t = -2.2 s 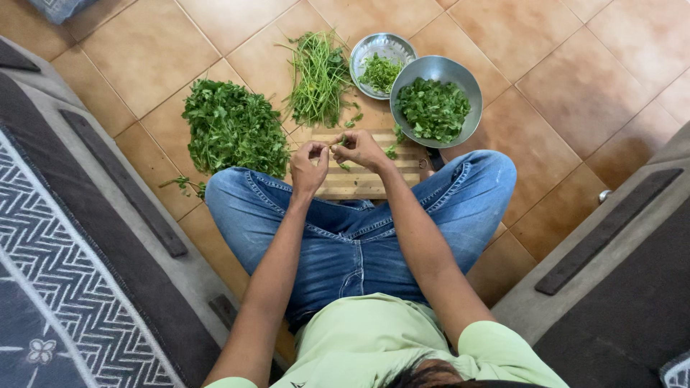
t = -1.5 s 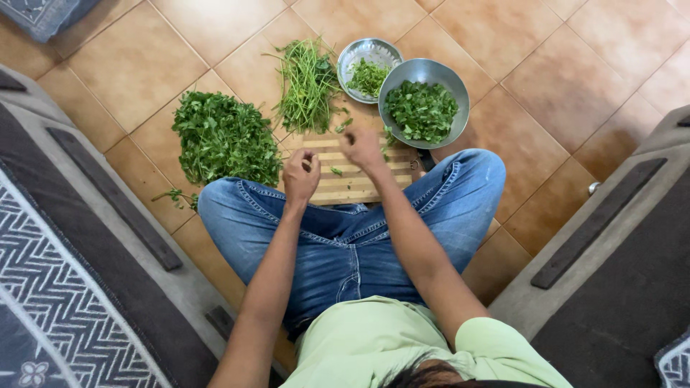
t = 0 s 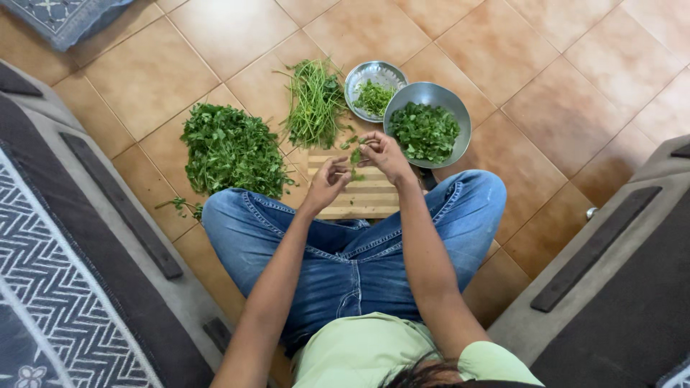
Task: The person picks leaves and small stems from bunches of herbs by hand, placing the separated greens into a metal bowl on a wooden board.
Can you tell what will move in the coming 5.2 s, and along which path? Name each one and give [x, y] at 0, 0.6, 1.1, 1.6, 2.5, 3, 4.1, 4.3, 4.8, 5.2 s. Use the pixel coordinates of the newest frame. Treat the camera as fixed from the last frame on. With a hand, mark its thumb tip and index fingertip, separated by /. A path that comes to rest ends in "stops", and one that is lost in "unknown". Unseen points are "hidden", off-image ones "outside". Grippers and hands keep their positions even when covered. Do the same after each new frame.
small coriander sprig: [355, 156] [340, 164] [339, 165] [329, 165] [331, 160] [335, 157] [326, 172] [332, 171] [332, 167] [335, 163]
left hand: [350, 176]/[346, 157] [336, 168]/[336, 166] [337, 169]/[336, 167] [332, 165]/[332, 165] [329, 165]/[330, 168] [328, 164]/[329, 169] [317, 163]/[324, 163] [319, 162]/[329, 162] [318, 162]/[324, 163] [330, 171]/[328, 164]
right hand: [361, 148]/[360, 141] [351, 162]/[345, 153] [349, 160]/[346, 156] [364, 146]/[363, 141] [337, 165]/[335, 161] [347, 153]/[344, 151] [335, 167]/[335, 167] [327, 183]/[332, 176] [334, 169]/[332, 168] [334, 168]/[335, 168]

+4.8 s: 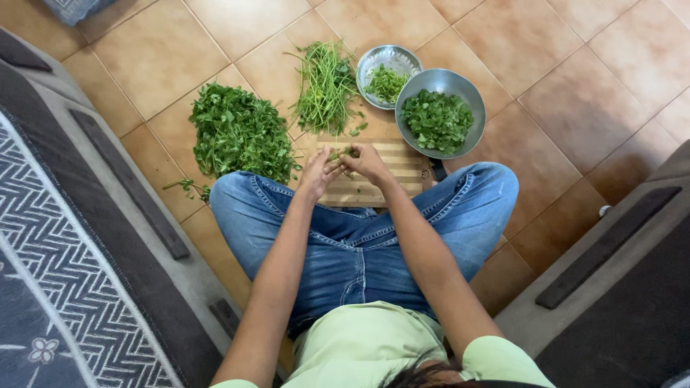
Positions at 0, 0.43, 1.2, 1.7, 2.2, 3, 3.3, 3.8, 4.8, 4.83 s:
small coriander sprig: [340, 155] [343, 151] [343, 157] [328, 154] [319, 152] [341, 165] [341, 158] [341, 157] hidden hidden
left hand: [326, 149]/[332, 151] [338, 159]/[336, 152] [339, 158]/[328, 154] [336, 153]/[327, 153] [329, 157]/[322, 154] [345, 168]/[342, 165] [341, 159]/[340, 160] [340, 157]/[344, 162] [315, 84]/[300, 53] [317, 84]/[301, 54]
right hand: [342, 157]/[340, 157] [342, 156]/[343, 156] [343, 157]/[343, 159] [357, 145]/[356, 147] [406, 127]/[419, 108] [409, 121]/[417, 109] [349, 156]/[350, 147] [343, 157]/[346, 156] [374, 111]/[380, 95] [371, 108]/[378, 93]

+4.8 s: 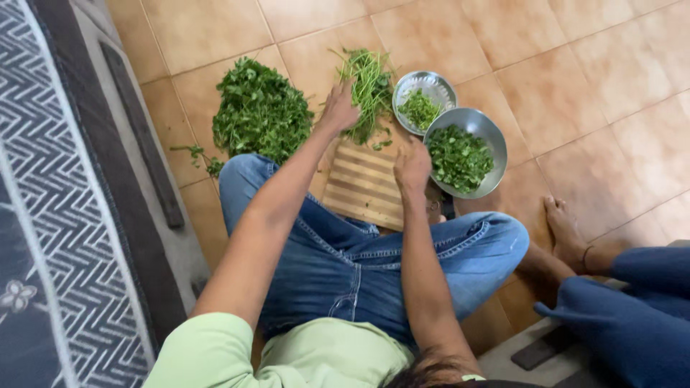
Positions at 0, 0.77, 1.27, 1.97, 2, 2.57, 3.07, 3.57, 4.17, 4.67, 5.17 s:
bunch of bare herb stems: [365, 93] [359, 94] [354, 70] [347, 89] stops
small coriander sprig: hidden hidden hidden hidden hidden hidden [243, 147] [351, 200] [351, 205] [357, 199] [359, 206]
left hand: [356, 108]/[349, 76] [347, 135]/[341, 99] [350, 104]/[344, 75] [226, 138]/[223, 143] [222, 141]/[219, 147] [233, 135]/[227, 131] [250, 145]/[249, 142] [340, 197]/[340, 193] [341, 198]/[342, 193] [344, 198]/[343, 195] [352, 209]/[352, 204]
right hand: [404, 147]/[414, 135] [373, 114]/[374, 104] [369, 85]/[368, 69] [394, 184]/[396, 178] [393, 189]/[395, 181] [382, 209]/[385, 200] [382, 206]/[384, 199] [366, 217]/[365, 191] [369, 212]/[360, 214] [371, 206]/[365, 196] [362, 209]/[359, 207]

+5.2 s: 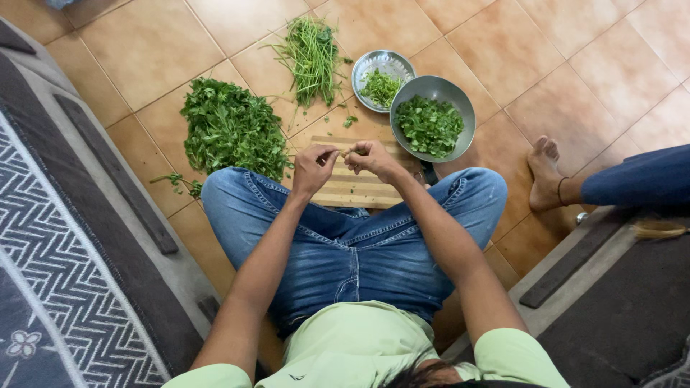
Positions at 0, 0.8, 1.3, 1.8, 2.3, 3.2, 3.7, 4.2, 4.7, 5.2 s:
small coriander sprig: [344, 152] [329, 147] [343, 159] hidden hidden hidden hidden hidden hidden hidden
small coriander sprig: hidden hidden hidden hidden hidden hidden hidden [329, 144] [339, 161] [338, 163]
left hand: [336, 153]/[336, 149] [326, 146]/[326, 145] [338, 160]/[337, 154] [293, 138]/[289, 138] [262, 130]/[261, 129] [216, 133]/[209, 135] [207, 125]/[204, 124] [319, 150]/[316, 146] [332, 157]/[332, 152] [334, 158]/[333, 155]
right hand: [348, 157]/[345, 157] [403, 126]/[406, 115] [344, 166]/[346, 158] [353, 154]/[355, 141] [336, 157]/[336, 148] [291, 83]/[294, 65] [346, 140]/[347, 133] [335, 161]/[335, 127] [339, 157]/[339, 155] [342, 160]/[339, 159]

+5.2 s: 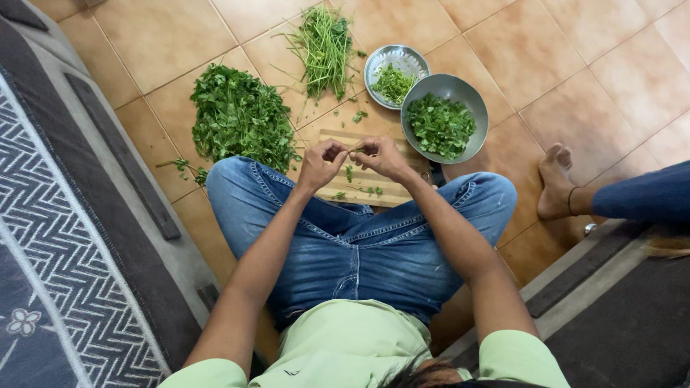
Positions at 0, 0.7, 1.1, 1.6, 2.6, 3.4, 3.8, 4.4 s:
left hand: [346, 153]/[345, 150] [337, 144]/[337, 143] [348, 157]/[344, 149] [348, 161]/[345, 150] [343, 153]/[338, 146] [338, 146]/[330, 142] [347, 155]/[345, 148] [353, 165]/[345, 156]

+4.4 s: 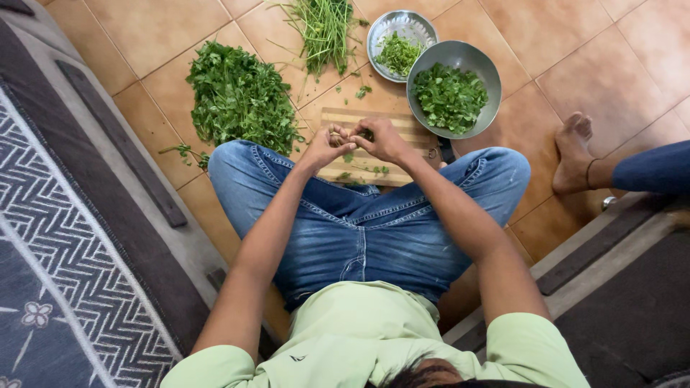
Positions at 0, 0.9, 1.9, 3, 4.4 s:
left hand: [354, 147]/[346, 137] [347, 137]/[345, 145] [342, 130]/[343, 129] [352, 177]/[350, 172] [218, 72]/[214, 75]
right hand: [354, 141]/[355, 133] [353, 141]/[355, 136] [349, 148]/[350, 154] [377, 162]/[378, 158] [376, 139]/[387, 137]

